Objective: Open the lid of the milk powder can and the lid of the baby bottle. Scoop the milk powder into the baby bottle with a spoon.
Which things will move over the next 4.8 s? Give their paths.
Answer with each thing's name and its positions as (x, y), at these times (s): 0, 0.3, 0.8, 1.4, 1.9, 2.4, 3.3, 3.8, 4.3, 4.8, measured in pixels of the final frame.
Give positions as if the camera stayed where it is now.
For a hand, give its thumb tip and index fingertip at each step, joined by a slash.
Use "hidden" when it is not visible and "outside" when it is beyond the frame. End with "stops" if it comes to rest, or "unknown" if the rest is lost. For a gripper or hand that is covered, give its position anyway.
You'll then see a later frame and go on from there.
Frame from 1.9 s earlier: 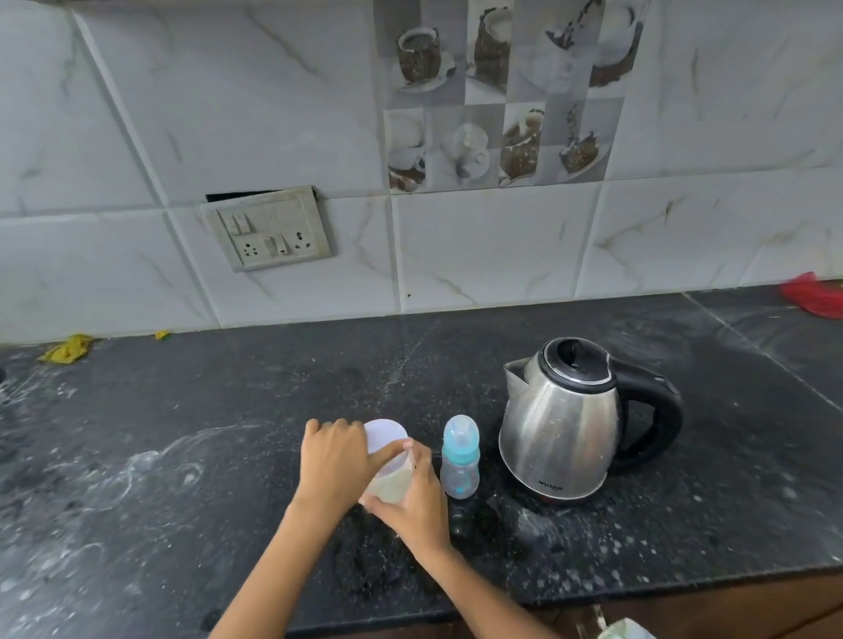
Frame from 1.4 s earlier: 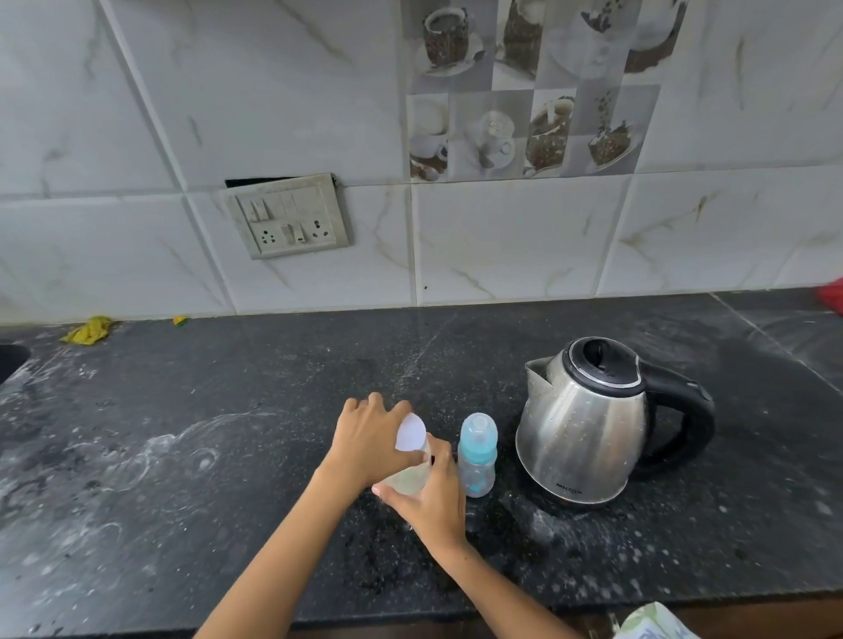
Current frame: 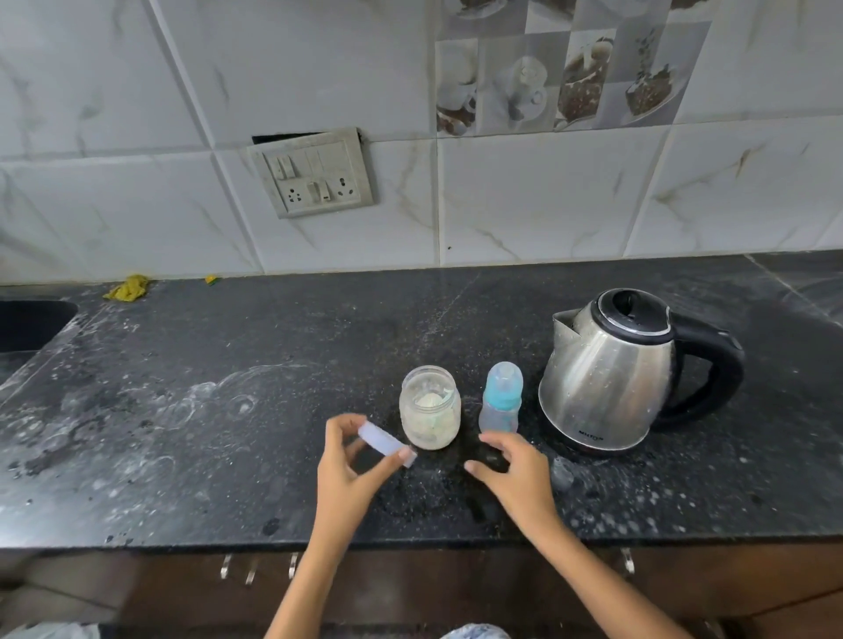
round lavender jar lid: (386, 443) (399, 490) (415, 475) stops
clear patterned baby bottle: (499, 418) (499, 418) (499, 418) (521, 410) (515, 407) (496, 399) stops
blue bottle top with clear cap: (503, 385) (503, 385) (504, 386) (521, 369) (503, 369) (481, 470) (476, 488) stops
left hand: (409, 458)/(373, 429) (419, 517)/(384, 474) (498, 423)/(491, 365) (532, 392)/(527, 339) (526, 390)/(503, 345) (497, 493)/(488, 455) (451, 436)/(392, 404) (463, 434)/(427, 383) (465, 435)/(428, 383) (464, 443)/(427, 385)
right hand: (469, 466)/(484, 438) (507, 447)/(513, 452) (486, 430)/(513, 390) (494, 412)/(526, 389) (483, 426)/(509, 393) (491, 444)/(523, 411) (476, 391)/(479, 386) (451, 389)/(446, 384) (472, 393)/(463, 398) (468, 400)/(457, 411)

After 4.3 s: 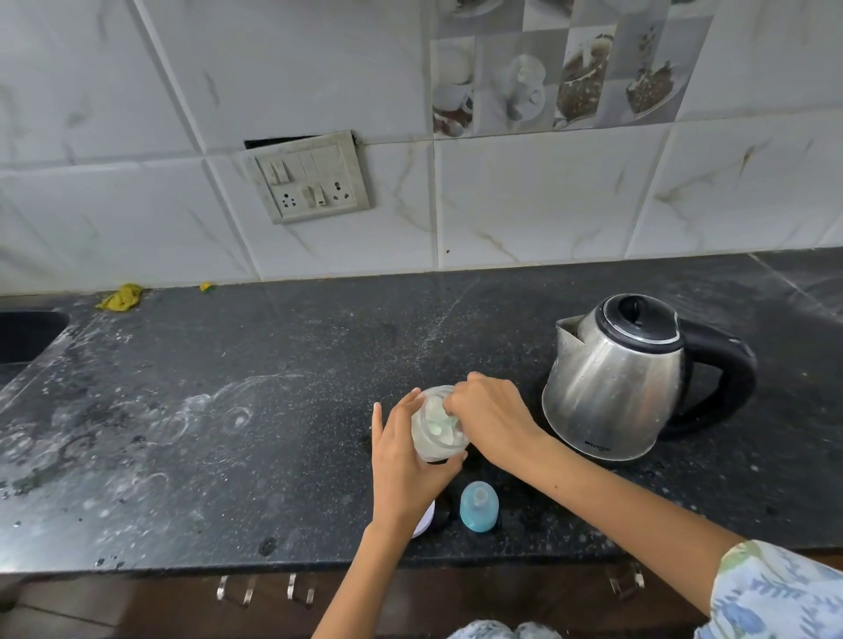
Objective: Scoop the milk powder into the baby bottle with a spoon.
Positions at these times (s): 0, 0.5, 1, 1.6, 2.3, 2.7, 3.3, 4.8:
clear patterned baby bottle: (502, 424) (502, 424) (502, 424) (502, 424) (502, 424) (502, 424) (502, 424) (520, 405)
small mint green scoop: (444, 426) (430, 422) (431, 424) (446, 431) (464, 418) (455, 411) (508, 391) (536, 406)
left hand: (468, 448)/(428, 395) (467, 457)/(427, 397) (469, 459)/(433, 400) (467, 461)/(437, 406) (458, 457)/(415, 402) (456, 452)/(411, 406) (504, 436)/(459, 391) (535, 431)/(497, 372)
right hand: (474, 404)/(464, 409) (470, 413)/(458, 424) (461, 422)/(452, 428) (453, 440)/(442, 433) (485, 424)/(478, 412) (478, 414)/(477, 407) (540, 398)/(538, 393) (554, 409)/(544, 402)

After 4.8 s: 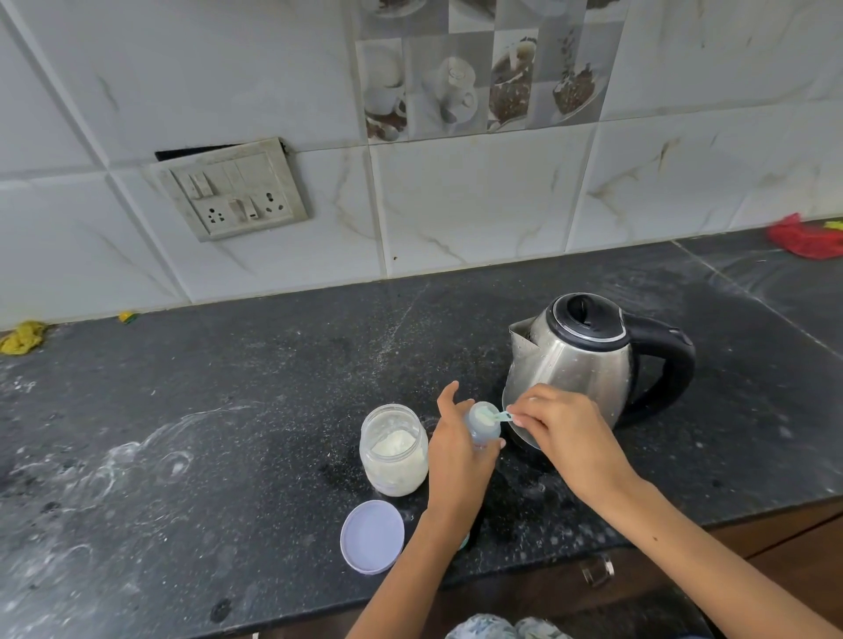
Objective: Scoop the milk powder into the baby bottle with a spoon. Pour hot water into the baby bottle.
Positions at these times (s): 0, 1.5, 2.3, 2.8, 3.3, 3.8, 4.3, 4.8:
clear patterned baby bottle: (482, 427) (481, 446) (490, 447) (495, 447) (517, 426) (541, 421) (546, 416) (536, 423)
small mint green scoop: (498, 415) (487, 404) (400, 436) (397, 443) stops
steel kettle with black handle: (577, 369) (577, 369) (577, 369) (577, 369) (581, 375) (601, 374) (645, 384) (643, 394)
left hand: (499, 440)/(456, 383) (488, 455)/(453, 403) (419, 498)/(391, 465) (505, 469)/(455, 419) (497, 444)/(466, 415) (510, 444)/(480, 412) (512, 446)/(488, 413) (502, 453)/(484, 416)
right hand: (516, 417)/(505, 411) (510, 398)/(499, 391) (408, 424)/(408, 416) (597, 390)/(597, 384) (634, 357)/(643, 323) (646, 349)/(641, 313) (652, 356)/(635, 310) (630, 365)/(618, 322)

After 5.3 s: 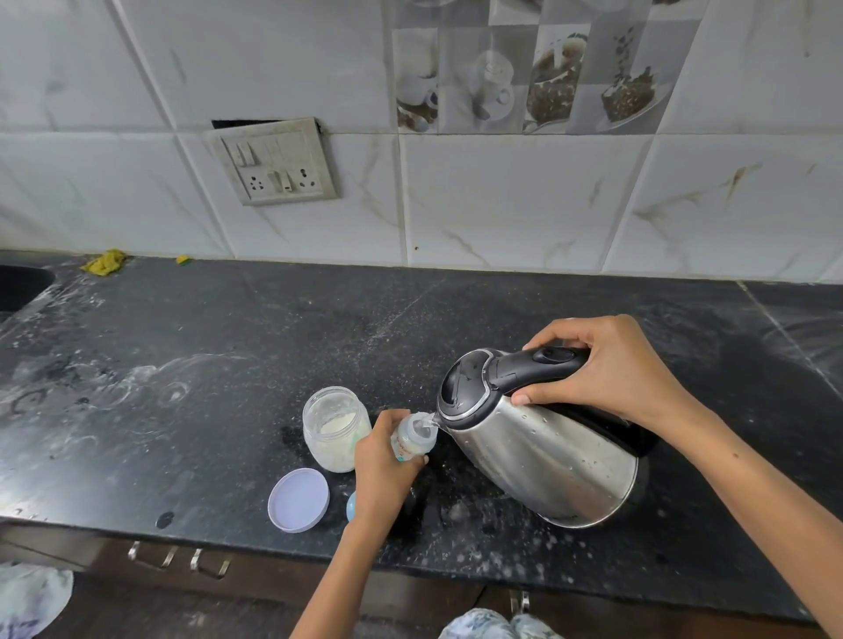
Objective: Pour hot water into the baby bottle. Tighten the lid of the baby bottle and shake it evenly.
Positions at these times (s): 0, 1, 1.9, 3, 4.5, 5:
clear patterned baby bottle: (412, 437) (411, 437) (408, 438) (426, 427) (356, 488) (383, 485)
blue bottle top with clear cap: (353, 507) (353, 507) (353, 507) (353, 507) (431, 477) (408, 457)
steel kettle with black handle: (540, 439) (537, 439) (532, 439) (531, 425) (484, 405) (484, 405)
left hand: (425, 460)/(413, 420) (420, 458)/(414, 419) (419, 457)/(410, 419) (444, 441)/(421, 401) (374, 507)/(354, 456) (405, 502)/(388, 452)
right hand: (515, 403)/(520, 360) (505, 403)/(512, 365) (494, 403)/(501, 362) (569, 394)/(592, 356) (424, 490)/(439, 454) (400, 471)/(406, 430)

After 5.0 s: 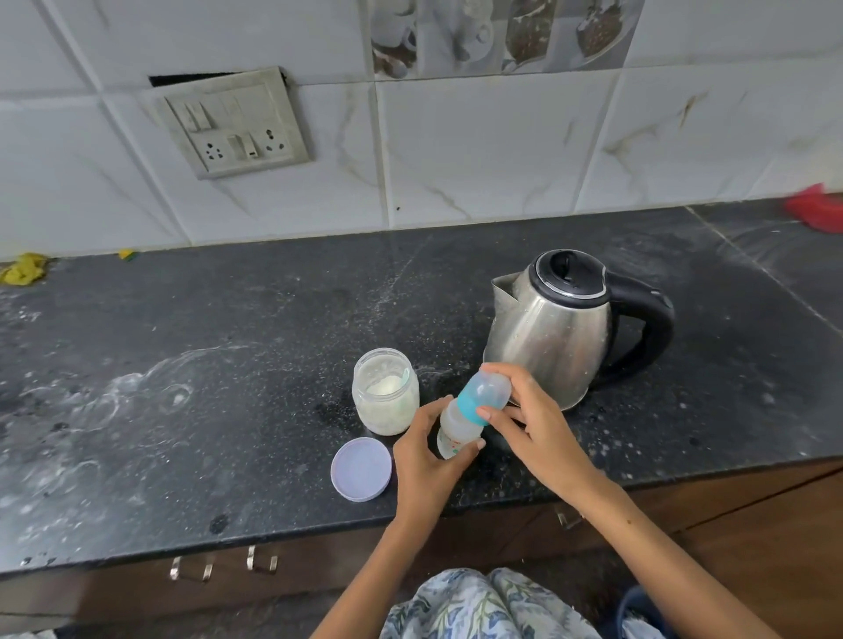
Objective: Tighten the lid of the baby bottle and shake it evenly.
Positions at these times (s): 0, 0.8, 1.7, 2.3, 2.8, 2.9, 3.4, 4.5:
clear patterned baby bottle: (458, 430) (454, 435) (468, 435) (479, 401) (489, 386) (494, 389) (503, 383) (487, 411)
blue bottle top with clear cap: (485, 395) (466, 405) (480, 384) (484, 333) (493, 305) (493, 307) (498, 315) (495, 342)
left hand: (485, 439)/(454, 399) (480, 438)/(453, 410) (499, 429)/(467, 389) (510, 389)/(479, 346) (495, 348)/(498, 327) (481, 333)/(493, 313) (526, 344)/(492, 307) (503, 374)/(494, 326)
right hand: (479, 410)/(478, 370) (444, 431)/(459, 385) (472, 423)/(472, 360) (475, 378)/(483, 322) (495, 384)/(479, 340) (506, 380)/(479, 337) (479, 388)/(517, 344) (470, 410)/(503, 352)

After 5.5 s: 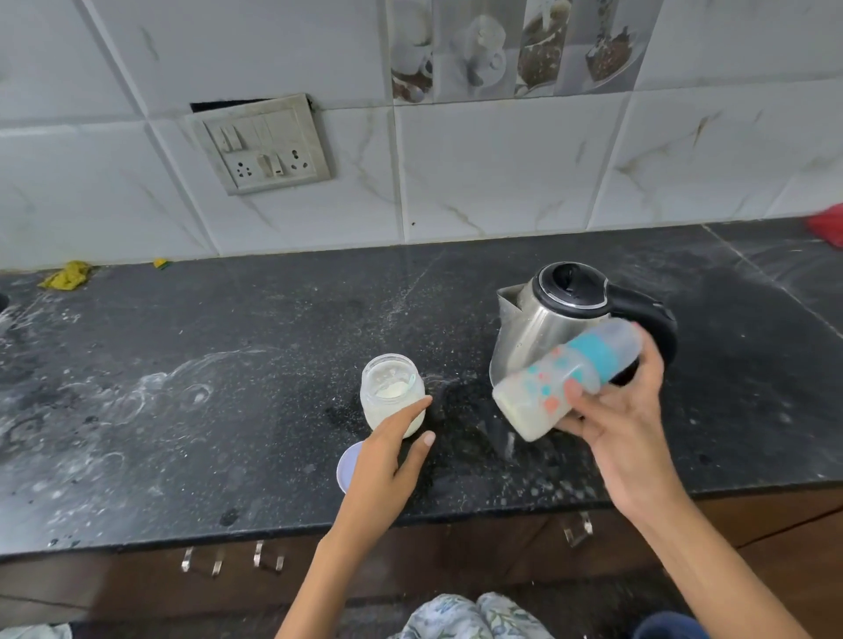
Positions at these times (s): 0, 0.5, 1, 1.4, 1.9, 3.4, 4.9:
clear patterned baby bottle: (543, 391) (529, 437) (577, 414) (570, 447) (618, 438) (601, 432) (571, 494)
blue bottle top with clear cap: (607, 348) (582, 367) (643, 378) (649, 400) (708, 407) (671, 403) (610, 418)
left hand: (432, 435)/(434, 401) (471, 475)/(473, 439) (486, 489)/(478, 447) (491, 493)/(478, 451) (490, 493)/(477, 448) (489, 484)/(473, 442) (489, 486)/(473, 441)
right hand: (549, 404)/(598, 330) (570, 408)/(606, 331) (624, 403)/(624, 354) (611, 436)/(664, 367) (663, 437)/(699, 384) (644, 412)/(638, 385) (619, 436)/(627, 377)

